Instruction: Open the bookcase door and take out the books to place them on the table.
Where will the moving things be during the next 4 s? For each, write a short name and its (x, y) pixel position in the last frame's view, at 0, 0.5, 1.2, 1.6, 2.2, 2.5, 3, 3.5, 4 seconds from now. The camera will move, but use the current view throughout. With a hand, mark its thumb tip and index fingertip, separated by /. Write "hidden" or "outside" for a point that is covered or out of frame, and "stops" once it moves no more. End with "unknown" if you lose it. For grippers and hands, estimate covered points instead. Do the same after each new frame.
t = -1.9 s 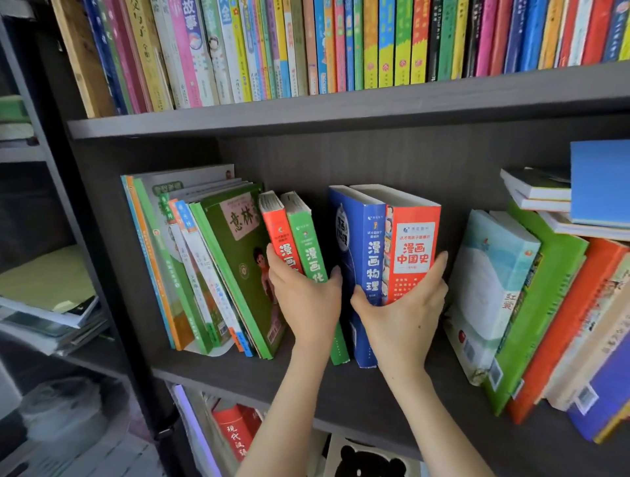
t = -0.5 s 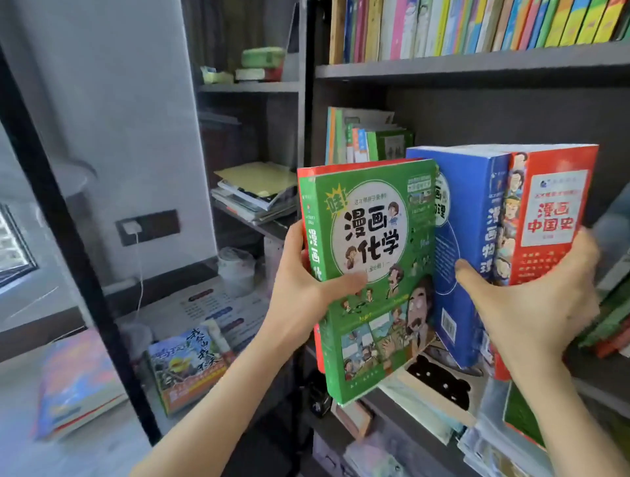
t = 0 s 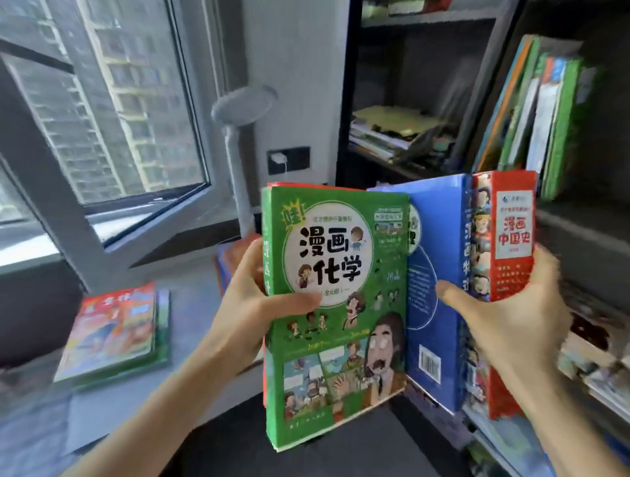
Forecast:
green chemistry comic and red book: (335, 310) (128, 359) (220, 252) (277, 243) (254, 265) (253, 264) (253, 250) stops
blue physics and red history comic sets: (468, 285) (240, 308) (270, 229) (319, 216) (311, 248) (316, 253) (308, 250) stops
left hand: (320, 314)/(299, 244) (109, 354)/(91, 308) (207, 234)/(198, 228) (257, 227)/(254, 222) (239, 248)/(235, 249) (235, 246)/(225, 259) (264, 206)/(263, 210) (348, 218)/(338, 235) (574, 228)/(573, 234)
right hand: (433, 284)/(503, 246) (217, 304)/(259, 265) (252, 231)/(284, 208) (302, 216)/(329, 192) (285, 259)/(302, 231) (295, 266)/(298, 244) (267, 208)/(269, 212) (349, 217)/(340, 222) outside/(627, 271)

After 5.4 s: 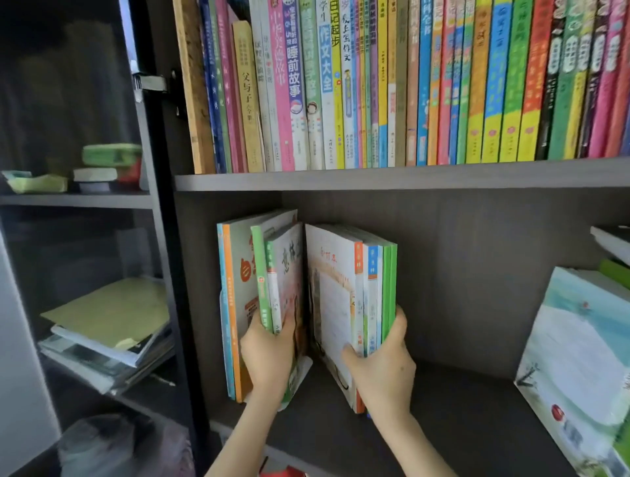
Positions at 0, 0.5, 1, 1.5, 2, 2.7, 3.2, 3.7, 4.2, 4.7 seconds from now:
magazines with tree illustration cover: (281, 300) (297, 388) hidden hidden hidden hidden hidden hidden hidden hidden
magazine bundle with green cover: (356, 305) (383, 385) hidden hidden hidden hidden hidden hidden hidden hidden
left hand: (289, 310)/(283, 313) (313, 408)/(311, 407) unknown
right hand: (343, 344)/(389, 302) (351, 455)/(396, 383) unknown

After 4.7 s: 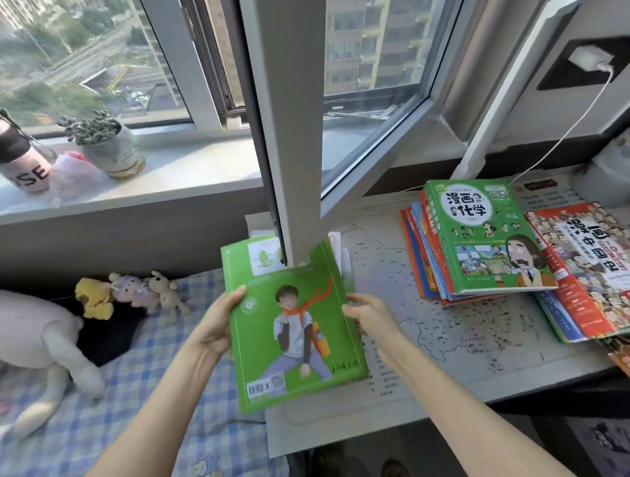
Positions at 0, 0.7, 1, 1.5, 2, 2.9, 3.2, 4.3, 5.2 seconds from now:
magazine bundle with green cover: (293, 325) (282, 312) stops
left hand: (254, 289)/(261, 294) (282, 309)/(255, 329) (492, 374)/(454, 365) unknown
right hand: (339, 309)/(342, 294) (367, 317)/(368, 310) (546, 415)/(535, 404) unknown

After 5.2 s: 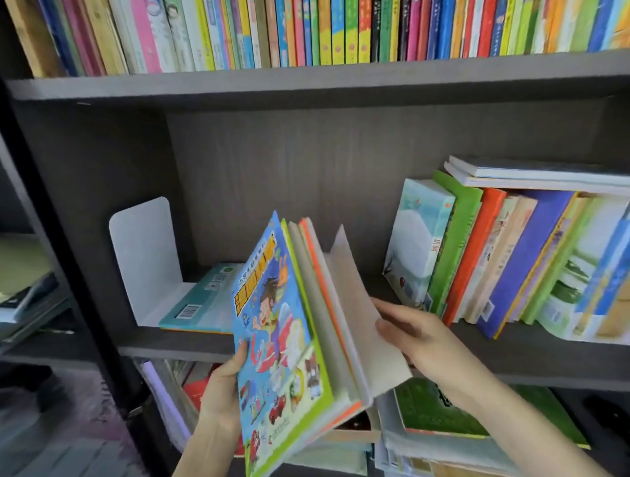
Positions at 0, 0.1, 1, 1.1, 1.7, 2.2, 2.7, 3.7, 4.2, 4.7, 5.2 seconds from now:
science comics with blue cartoon girl cover: (285, 349) (291, 343) (341, 306) (344, 303) (313, 336) (298, 377) outside hidden hidden outside hidden
science comics with blue and orange borders: (539, 175) (539, 175) (571, 173) (569, 176) (390, 247) (312, 311) (305, 401) hidden hidden outside outside
left hand: (260, 353)/(279, 336) (261, 351)/(283, 328) (307, 286)/(312, 287) (311, 285)/(314, 287) (279, 284)/(286, 288) (292, 291)/(298, 297) (278, 389)/(287, 359) unknown
right hand: (369, 319)/(354, 295) (351, 319)/(336, 299) (528, 223)/(536, 165) (528, 211)/(532, 165) (446, 255)/(435, 226) (363, 348)/(337, 304) (347, 379)/(355, 339) unknown

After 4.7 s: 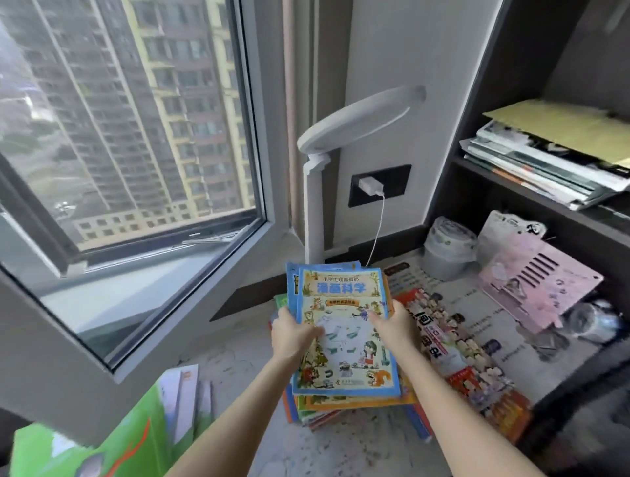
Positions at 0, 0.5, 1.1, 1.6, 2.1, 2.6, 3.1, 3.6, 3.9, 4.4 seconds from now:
science comics with blue cartoon girl cover: (340, 336) (327, 344) hidden hidden hidden hidden hidden hidden hidden hidden
left hand: (322, 326)/(301, 317) (351, 310)/(343, 296) unknown
right hand: (369, 312)/(383, 304) (388, 352)/(387, 349) unknown

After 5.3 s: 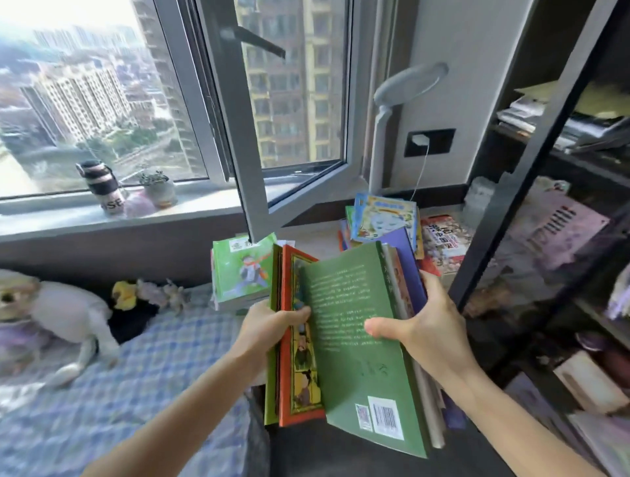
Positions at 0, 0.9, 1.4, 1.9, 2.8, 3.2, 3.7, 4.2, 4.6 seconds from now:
orange and green etiquette picture books: (293, 334) (342, 195) (389, 211) (383, 211) (373, 211) (373, 211) hidden hidden hidden
book bundle with green and purple covers: (379, 339) (419, 191) (494, 170) (466, 226) (460, 224) (460, 224) (460, 224) hidden hidden
left hand: (311, 312)/(304, 314) (340, 185)/(337, 190) (377, 206)/(375, 212) (369, 203)/(356, 195) (412, 172)/(415, 173) (524, 158)/(518, 176) outside unknown
right hand: (361, 328)/(393, 276) (412, 171)/(452, 152) (474, 143)/(529, 129) (433, 225)/(440, 202) (421, 192)/(426, 193) (518, 202)/(512, 211) outside unknown

